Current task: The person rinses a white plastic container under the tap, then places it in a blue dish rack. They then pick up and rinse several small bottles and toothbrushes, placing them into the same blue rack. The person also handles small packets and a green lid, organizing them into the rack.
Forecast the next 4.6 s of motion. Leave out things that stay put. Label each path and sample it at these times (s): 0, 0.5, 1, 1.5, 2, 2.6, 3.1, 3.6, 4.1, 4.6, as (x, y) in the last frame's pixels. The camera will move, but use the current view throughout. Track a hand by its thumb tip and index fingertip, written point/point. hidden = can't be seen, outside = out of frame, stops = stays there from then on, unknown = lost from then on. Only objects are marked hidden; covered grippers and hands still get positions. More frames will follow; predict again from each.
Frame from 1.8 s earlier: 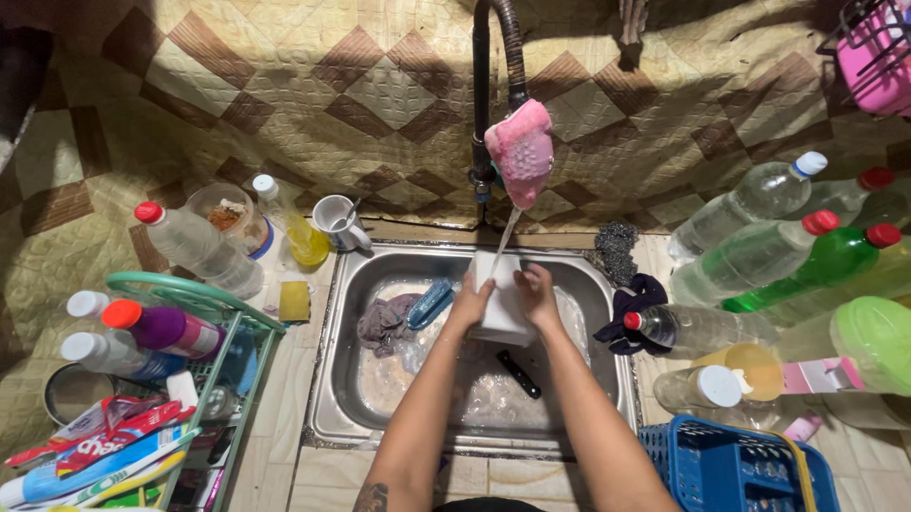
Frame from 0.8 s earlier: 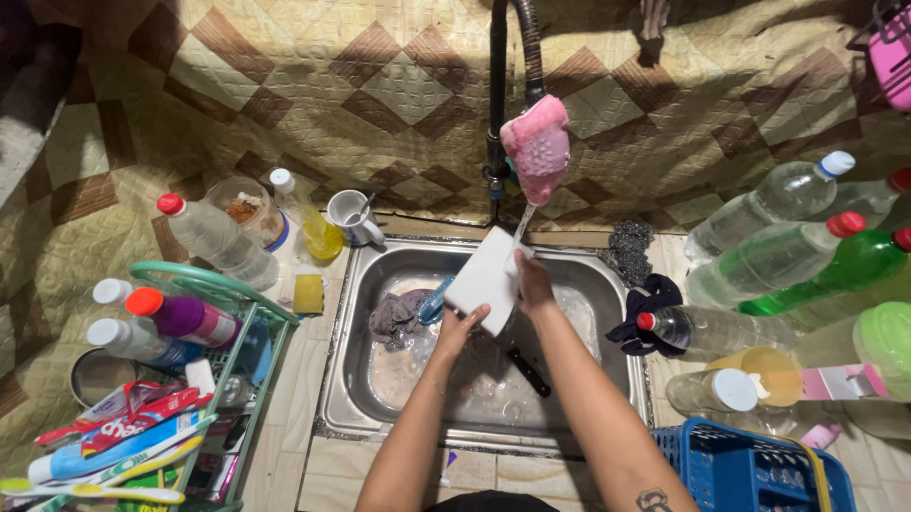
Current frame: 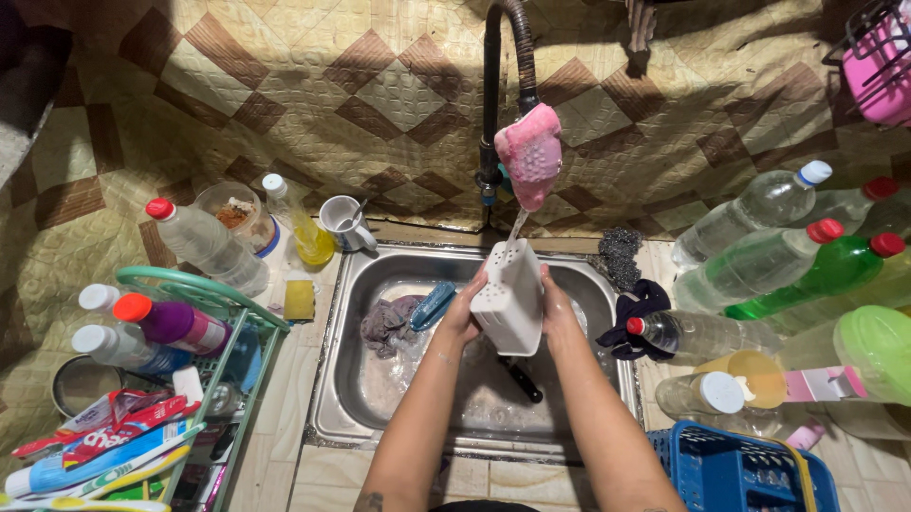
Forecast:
white perforated plastic container: (510, 297) (508, 300) (492, 321) (495, 317) (501, 285) (458, 265) (480, 293) (476, 296) (463, 291) (466, 293)
left hand: (484, 276)/(494, 258) (456, 249)/(474, 256) (450, 298)/(488, 295) (467, 290)/(506, 290) (484, 257)/(487, 266) (409, 269)/(434, 252) (400, 300)/(433, 296) (399, 310)/(429, 307) (409, 313)/(433, 308) (413, 310)/(440, 308)
right hand: (544, 264)/(521, 269) (497, 255)/(503, 269) (476, 267)/(490, 278) (485, 259)/(484, 269) (529, 220)/(524, 239) (480, 295)/(499, 289) (507, 308)/(498, 309) (498, 316)/(498, 313) (487, 309)/(487, 307) (492, 309)/(485, 309)

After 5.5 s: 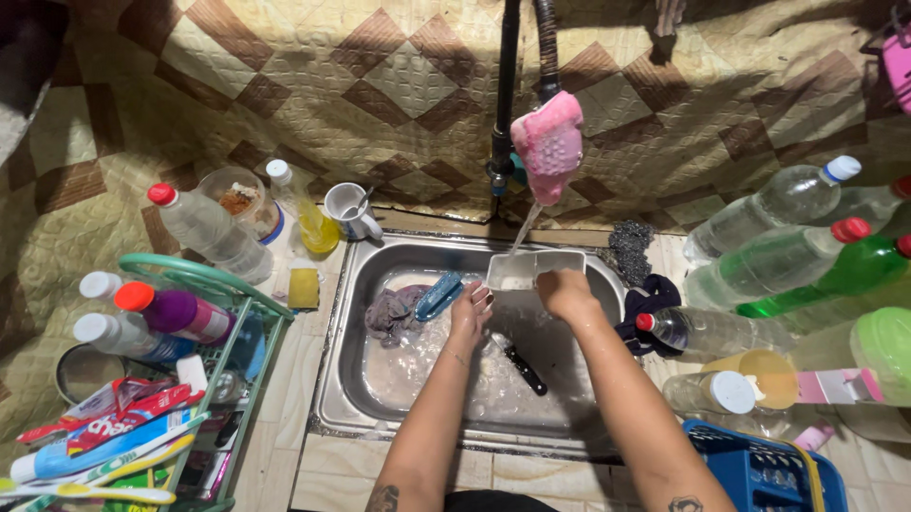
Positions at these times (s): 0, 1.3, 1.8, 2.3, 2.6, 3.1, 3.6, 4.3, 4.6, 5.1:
white perforated plastic container: (532, 274) (522, 283) (492, 253) (493, 267) (477, 276) (499, 272) (510, 299) (496, 292) (469, 284) (491, 276)
left hand: (468, 283)/(481, 279) (461, 269)/(488, 263) (472, 273)/(488, 267) (460, 257)/(463, 268) (458, 276)/(458, 277) (488, 266)/(490, 258) (498, 278)/(500, 277) (487, 239)/(500, 245) (511, 255)/(513, 252) (522, 282)/(485, 238)
right hand: (551, 292)/(553, 299) (540, 303)/(538, 282) (524, 249)/(506, 260) (506, 262)/(491, 263) (505, 237)/(506, 229) (496, 240)/(499, 250) (501, 247)/(521, 251) (488, 234)/(504, 239) (526, 240)/(514, 254) (534, 286)/(526, 277)

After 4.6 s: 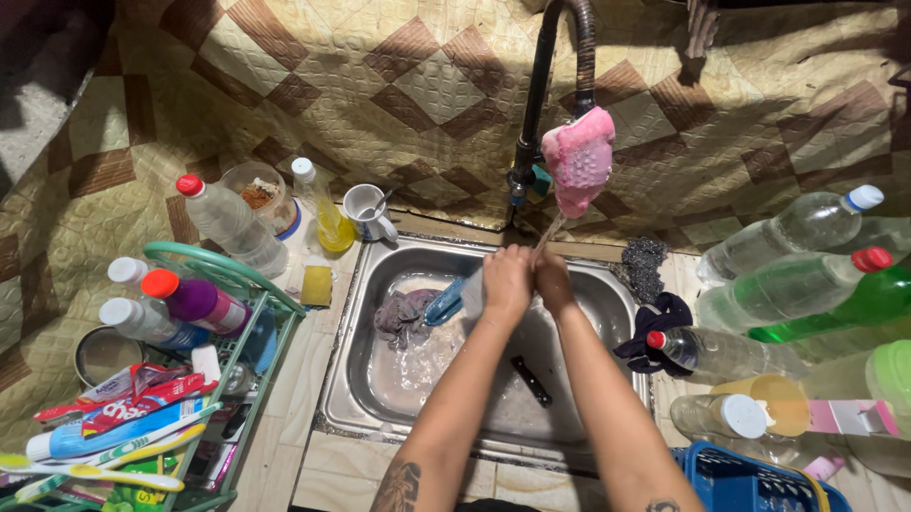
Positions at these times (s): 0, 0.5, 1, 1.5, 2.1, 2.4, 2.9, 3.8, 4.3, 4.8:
white perforated plastic container: (481, 290) (504, 283) (515, 298) (538, 312) (491, 263) (511, 282) (500, 293) (480, 273) (481, 274) (516, 297)
left hand: (525, 263)/(527, 261) (536, 291)/(501, 245) (483, 265)/(476, 258) (517, 285)/(515, 290) (461, 266)/(484, 264) (481, 275)/(476, 282) (536, 258)/(537, 266) (559, 266)/(560, 263) (532, 268)/(543, 266) (546, 251)/(542, 260)
right hand: (540, 249)/(527, 262) (545, 296)/(537, 286) (559, 310)/(544, 300) (568, 269)/(562, 275) (492, 295)/(499, 284) (514, 304)/(526, 303) (530, 321)/(532, 315) (516, 288)/(514, 284) (522, 293)/(517, 293) (541, 319)/(546, 308)

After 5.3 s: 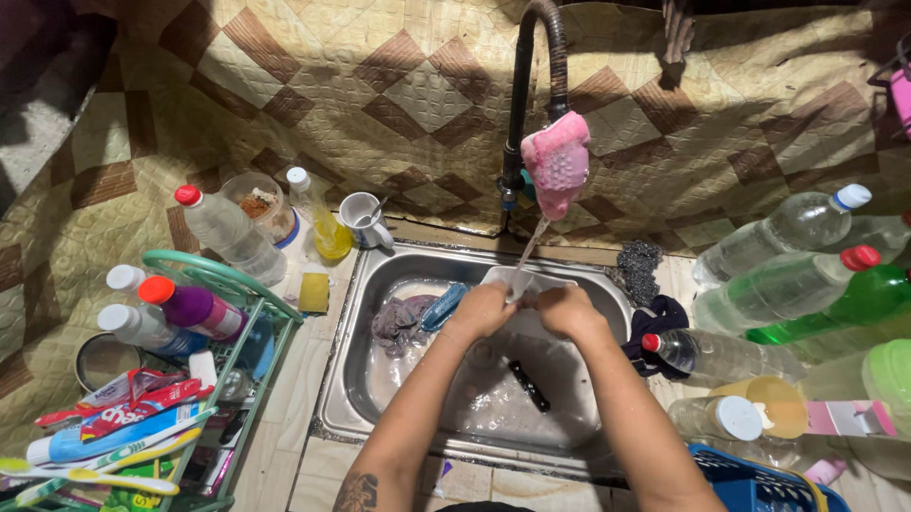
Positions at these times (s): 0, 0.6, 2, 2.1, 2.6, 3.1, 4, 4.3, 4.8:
white perforated plastic container: (528, 294) (525, 279) (489, 284) (484, 279) (494, 290) (492, 289) (511, 261) (524, 262) (490, 272)
left hand: (520, 303)/(507, 294) (501, 301)/(505, 298) (495, 307)/(496, 302) (488, 305)/(494, 303) (490, 315)/(496, 313) (493, 320)/(497, 316) (503, 288)/(512, 285) (508, 279)/(510, 282) (476, 300)/(491, 293)
right hand: (558, 317)/(544, 312) (554, 307)/(544, 304) (499, 260)/(504, 270) (505, 268)/(511, 275) (522, 274)/(521, 272) (519, 278)/(515, 277) (552, 278)/(545, 274) (566, 268)/(558, 266) (558, 272)/(550, 270)

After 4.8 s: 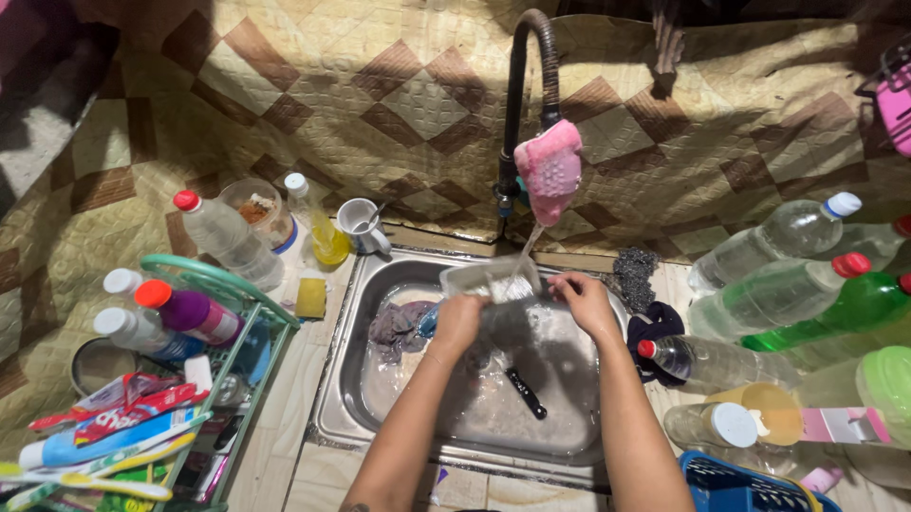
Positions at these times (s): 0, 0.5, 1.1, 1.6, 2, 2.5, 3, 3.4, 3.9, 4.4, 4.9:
white perforated plastic container: (490, 280) (501, 316) (503, 297) (501, 245) (495, 234) (491, 250) (497, 269) (517, 261) (533, 246) (534, 270) (517, 293)
left hand: (475, 308)/(491, 301) (475, 301)/(482, 305) (501, 285)/(508, 285) (527, 263)/(522, 258) (535, 257)/(517, 255) (527, 274)/(512, 270) (506, 286)/(509, 279) (518, 293)/(521, 292) (529, 270)/(529, 271) (495, 269)/(497, 269) (488, 283)/(488, 286)
right hand: (557, 281)/(549, 279) (521, 291)/(514, 293) (530, 257)/(514, 250) (551, 211)/(536, 193) (571, 173)/(556, 155) (562, 207)/(553, 205) (539, 215)/(541, 224) (573, 244)/(567, 243) (585, 259)/(576, 241) (560, 268)/(549, 257) (542, 230)/(534, 225)

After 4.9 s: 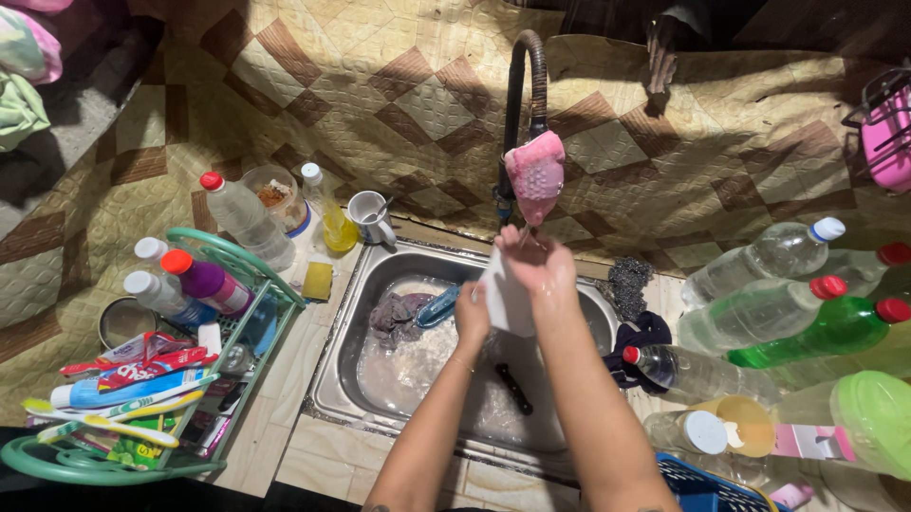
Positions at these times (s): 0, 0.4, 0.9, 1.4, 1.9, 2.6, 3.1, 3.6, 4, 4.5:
white perforated plastic container: (508, 294) (519, 245) (519, 294) (466, 328) (455, 337) (425, 386) (350, 411) (450, 476) outside outside
blue dish rack with yellow handle: (713, 486) (713, 486) (713, 486) (713, 486) (713, 486) (713, 486) (713, 486) (713, 486) (713, 486) outside
left hand: (481, 283)/(482, 286) (523, 280)/(534, 270) (487, 288)/(493, 290) (444, 335)/(466, 330) (421, 328)/(412, 332) (394, 385)/(379, 391) (349, 452)/(354, 442) (416, 506)/(427, 496) outside outside
right hand: (535, 236)/(527, 231) (561, 181)/(537, 175) (571, 181)/(544, 182) (590, 116)/(543, 131) (505, 303)/(507, 304) (471, 371)/(479, 325) (425, 409)/(430, 341) outside/(482, 453) outside outside

